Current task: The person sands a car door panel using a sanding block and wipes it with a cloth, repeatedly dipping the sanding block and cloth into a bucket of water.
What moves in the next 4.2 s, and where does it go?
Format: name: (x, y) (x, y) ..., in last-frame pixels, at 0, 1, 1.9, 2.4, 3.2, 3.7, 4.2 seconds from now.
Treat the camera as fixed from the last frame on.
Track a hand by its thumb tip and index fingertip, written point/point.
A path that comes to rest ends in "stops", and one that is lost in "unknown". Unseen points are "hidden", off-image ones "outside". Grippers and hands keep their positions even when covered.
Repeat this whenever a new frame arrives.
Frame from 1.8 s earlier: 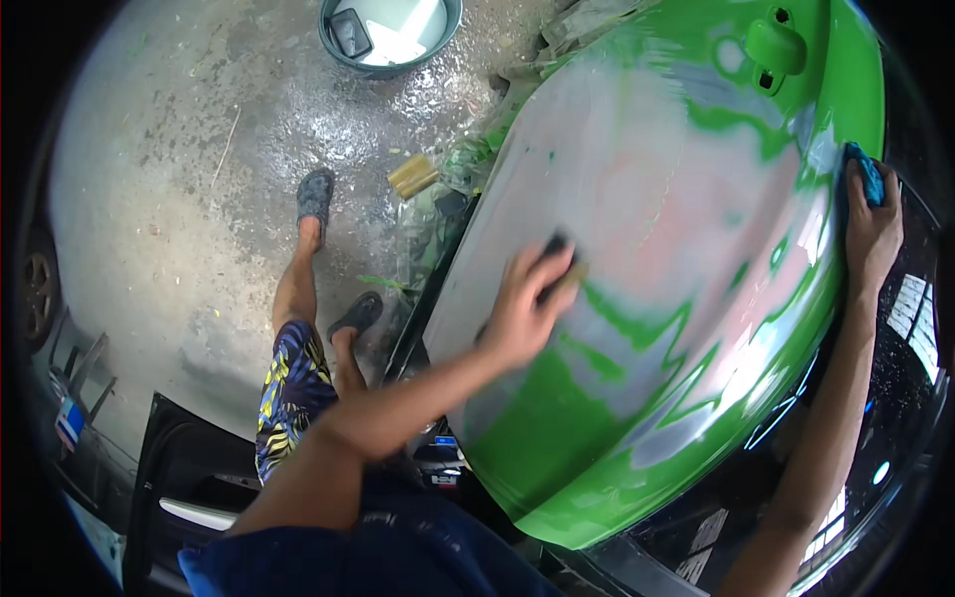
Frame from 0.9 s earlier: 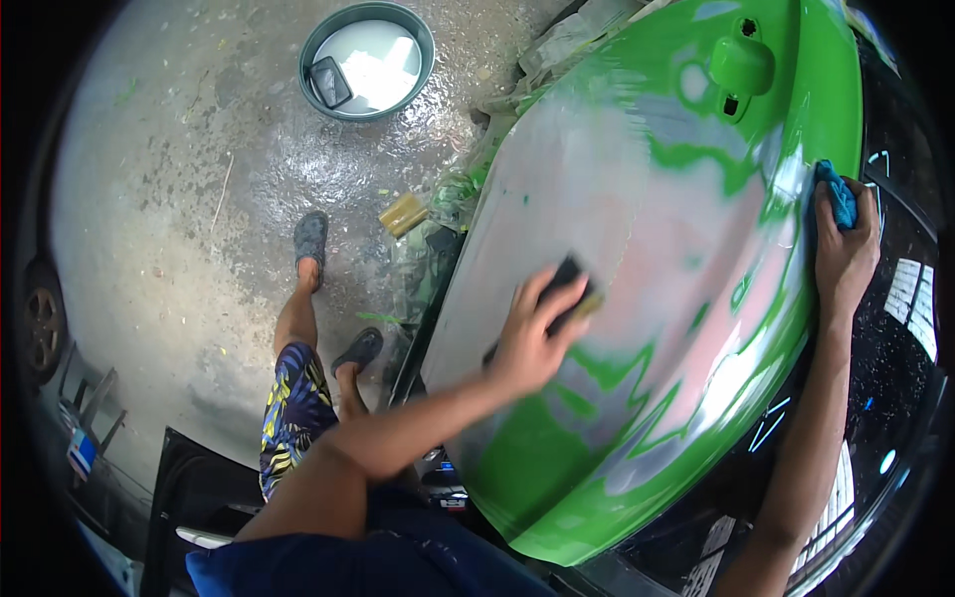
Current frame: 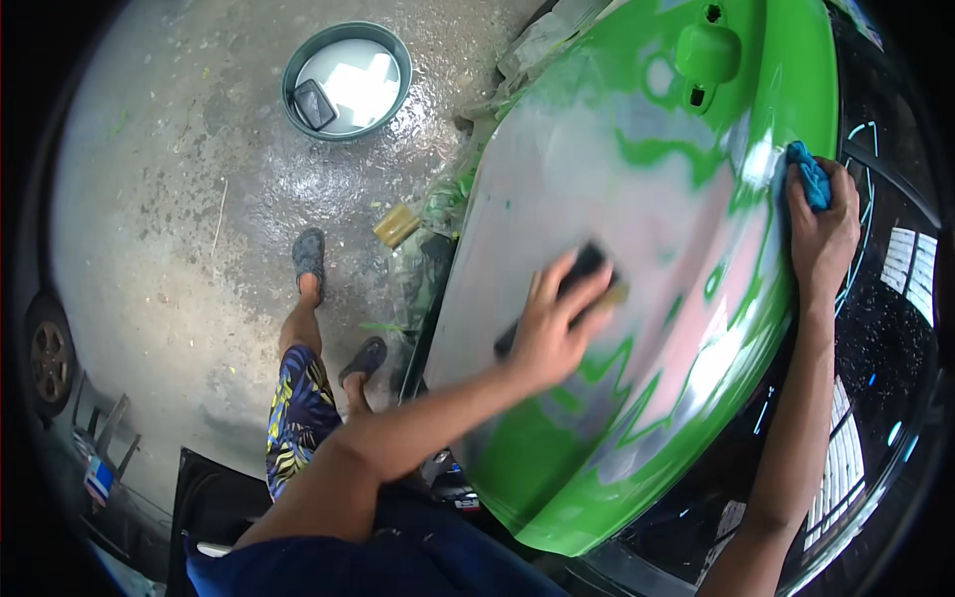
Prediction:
black and green sanding block: (561, 298) (486, 402) (479, 392) (480, 310) (474, 353) (481, 237) (483, 208)
blue cloth: (809, 175) (825, 154) (843, 143) (851, 145) hidden hidden (876, 186)
left hand: (612, 277)/(613, 237) (518, 381)/(514, 351) (510, 384)/(501, 352) (502, 305)/(489, 275) (500, 352)/(491, 324) (505, 236)/(494, 208) (507, 205)/(493, 180)
right hand: (800, 169)/(817, 161) (817, 149)/(834, 136) (834, 139)/(846, 123) (835, 127)/(845, 114) (807, 140)/(828, 137) (825, 145)/(846, 149) (847, 140)/(868, 173)

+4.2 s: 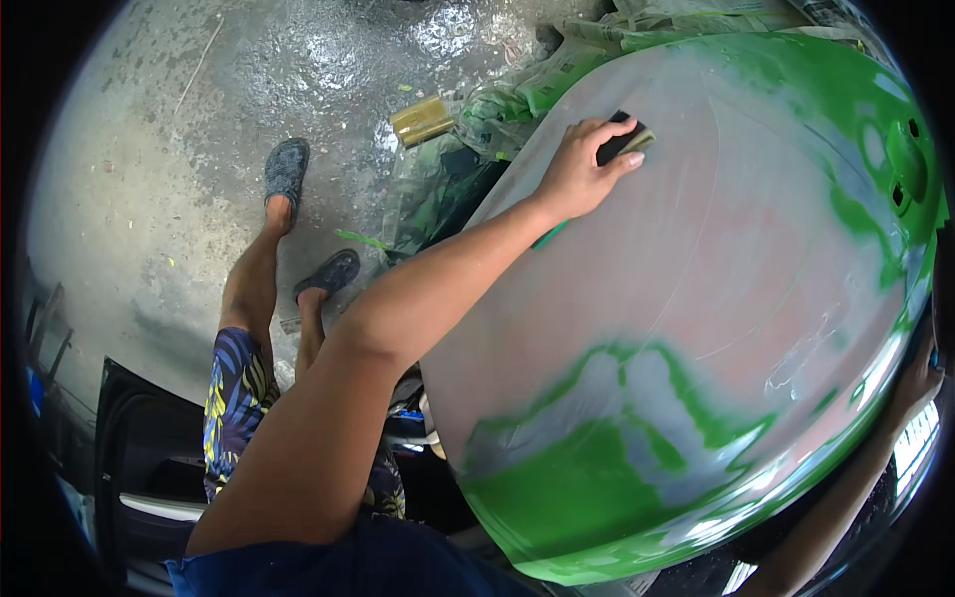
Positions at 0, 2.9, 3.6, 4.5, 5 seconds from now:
black and green sanding block: (601, 164) (546, 361) (632, 116) (667, 75) (388, 339)
blue cloth: hidden hidden (935, 303) (932, 326) (897, 289)
left hand: (636, 176)/(629, 138) (591, 360)/(597, 320) (692, 155)/(685, 117) (714, 78)/(701, 48) (450, 296)/(453, 120)

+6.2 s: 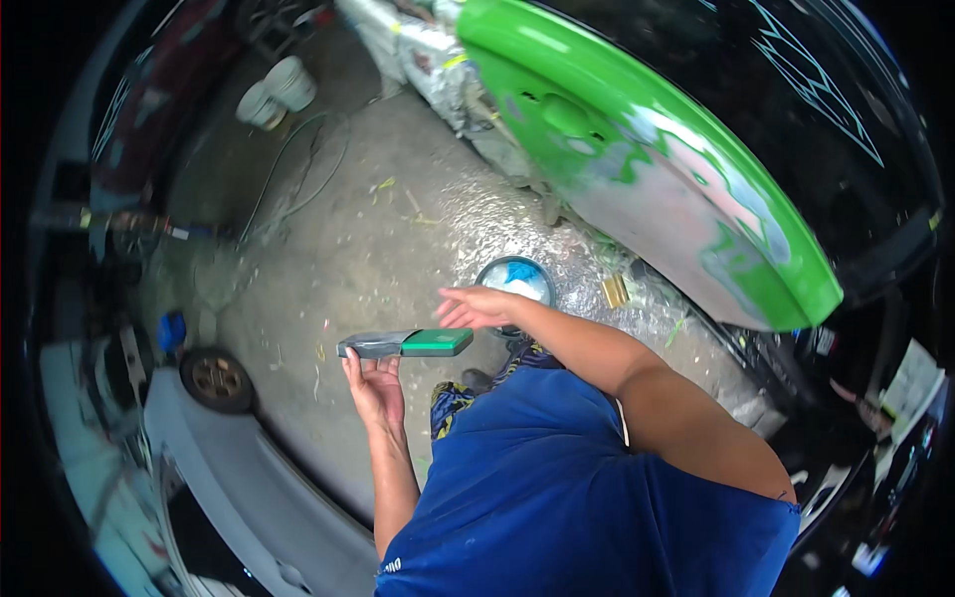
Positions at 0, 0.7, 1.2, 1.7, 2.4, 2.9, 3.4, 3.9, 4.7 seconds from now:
black and green sanding block: (406, 343) (468, 234) (515, 301) (495, 344) (504, 352) (563, 403) (553, 366) (546, 371) (449, 432)
blue cloth: (521, 273) (521, 273) (521, 273) (521, 273) (521, 273) (521, 273) (574, 334) (568, 327) (711, 213)
teal water bucket: (513, 287) (513, 287) (513, 287) (510, 298) (511, 300) (574, 355) (584, 358) stops
left hand: (348, 350)/(352, 338) (467, 170)/(484, 191) (563, 295)/(554, 299) (514, 279)/(525, 259) (514, 260)/(522, 253) (576, 311)/(578, 304) (558, 339)/(580, 334) (566, 340)/(571, 325) (699, 222)/(720, 233)
right hand: (445, 288)/(441, 311) (490, 190)/(487, 180) (542, 296)/(553, 302) (526, 356)/(516, 348) (525, 358)/(519, 348) (582, 407)/(574, 397) (572, 365)/(568, 380) (568, 374)/(563, 369) (469, 440)/(468, 437)

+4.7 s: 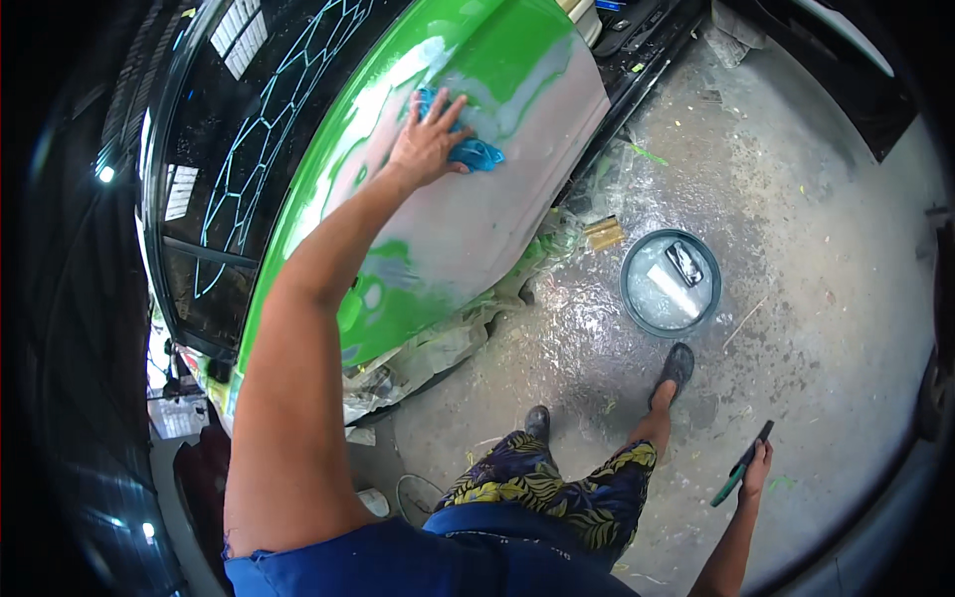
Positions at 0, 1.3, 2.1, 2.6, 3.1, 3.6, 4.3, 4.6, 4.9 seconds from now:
black and green sanding block: (743, 464) (675, 497) (675, 329) (677, 322) (656, 329) (502, 231) (514, 152) (585, 91) (538, 108)
blue cloth: (460, 140) (517, 181) (645, 285) (657, 274) (495, 172) (414, 87) (400, 78) (404, 91) (386, 110)
left hand: (459, 156)/(468, 128) (516, 210)/(518, 202) (627, 293)/(627, 279) (631, 298)/(635, 285) (492, 175)/(499, 140) (385, 101)/(405, 63) (398, 95)/(413, 40) (395, 105)/(418, 57) (386, 112)/(409, 64)
right hand: (759, 442)/(758, 439) (689, 481)/(702, 472) (693, 305)/(686, 306) (683, 289)/(683, 297) (682, 308)/(671, 307) (510, 201)/(533, 196) (517, 132)/(547, 127) (568, 76)/(597, 75) (539, 93)/(569, 85)

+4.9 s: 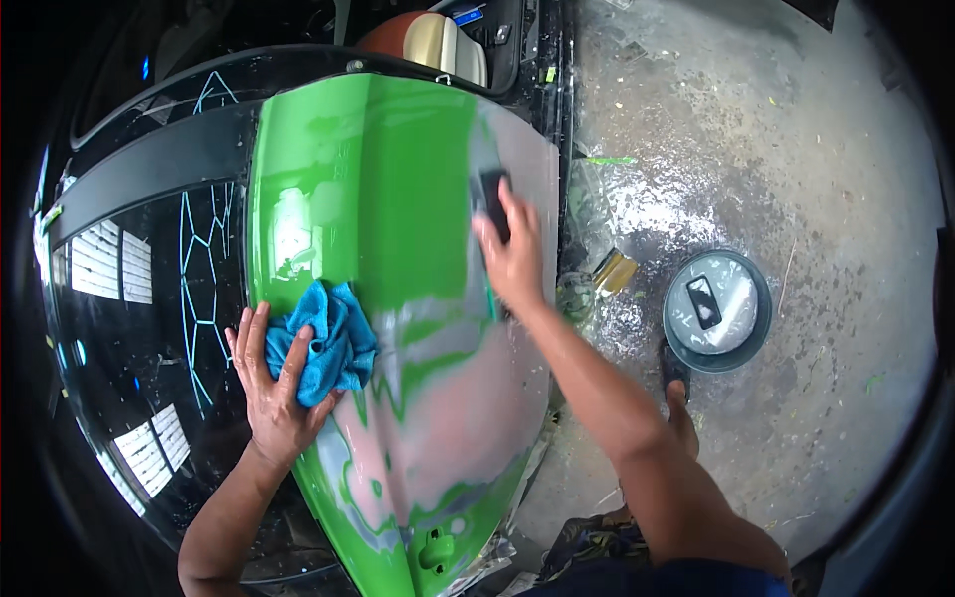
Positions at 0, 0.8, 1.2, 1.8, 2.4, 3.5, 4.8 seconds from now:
black and green sanding block: (494, 239) (517, 163) (480, 298) (522, 186) (490, 250) (498, 216) (535, 179)
blue cloth: (324, 343) (326, 343) (316, 351) (313, 355) (310, 367) stops
left hand: (331, 383)/(309, 325) (330, 389)/(304, 331) (327, 394)/(303, 337) (327, 406)/(294, 345) (326, 414)/(296, 356) stops
right hand: (483, 218)/(511, 181) (485, 154)/(511, 126) (463, 274)/(491, 232) (495, 172)/(521, 148) (474, 223)/(504, 187) (491, 197)/(518, 170) (519, 162)/(544, 141)

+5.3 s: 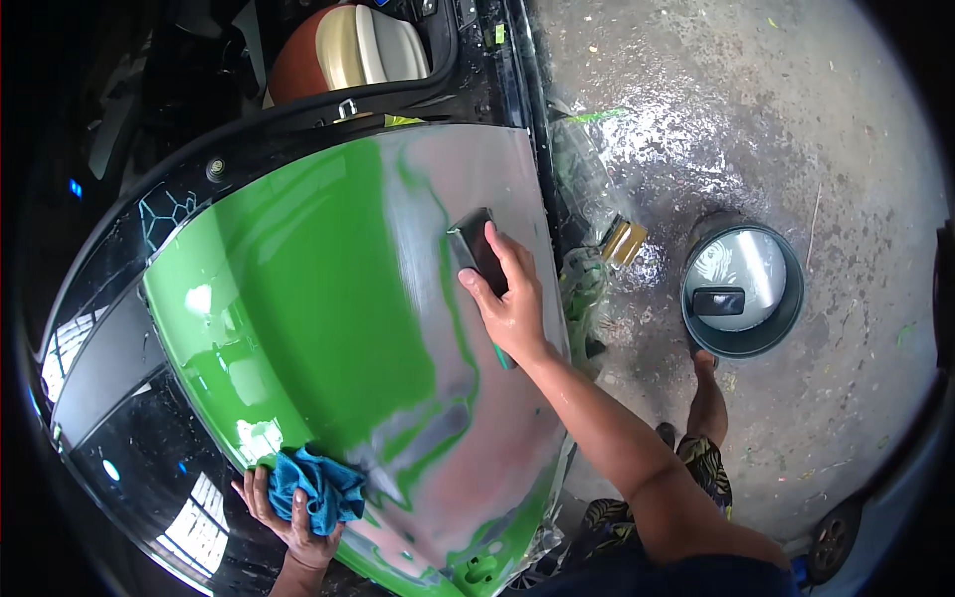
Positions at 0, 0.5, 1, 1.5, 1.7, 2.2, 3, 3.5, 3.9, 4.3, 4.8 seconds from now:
black and green sanding block: (483, 281) (546, 157) (502, 224) (507, 291) (525, 218) (509, 325) (489, 372) (501, 267) (512, 213) (540, 159) (501, 231)
right hand: (464, 252)/(490, 207) (505, 140)/(528, 115) (490, 182)/(516, 148) (498, 259)/(517, 215) (511, 195)/(531, 158) (492, 305)/(513, 261) (468, 364)/(489, 312) (480, 256)/(505, 205) (489, 190)/(512, 149) (510, 136)/(533, 110) (487, 180)/(512, 149)

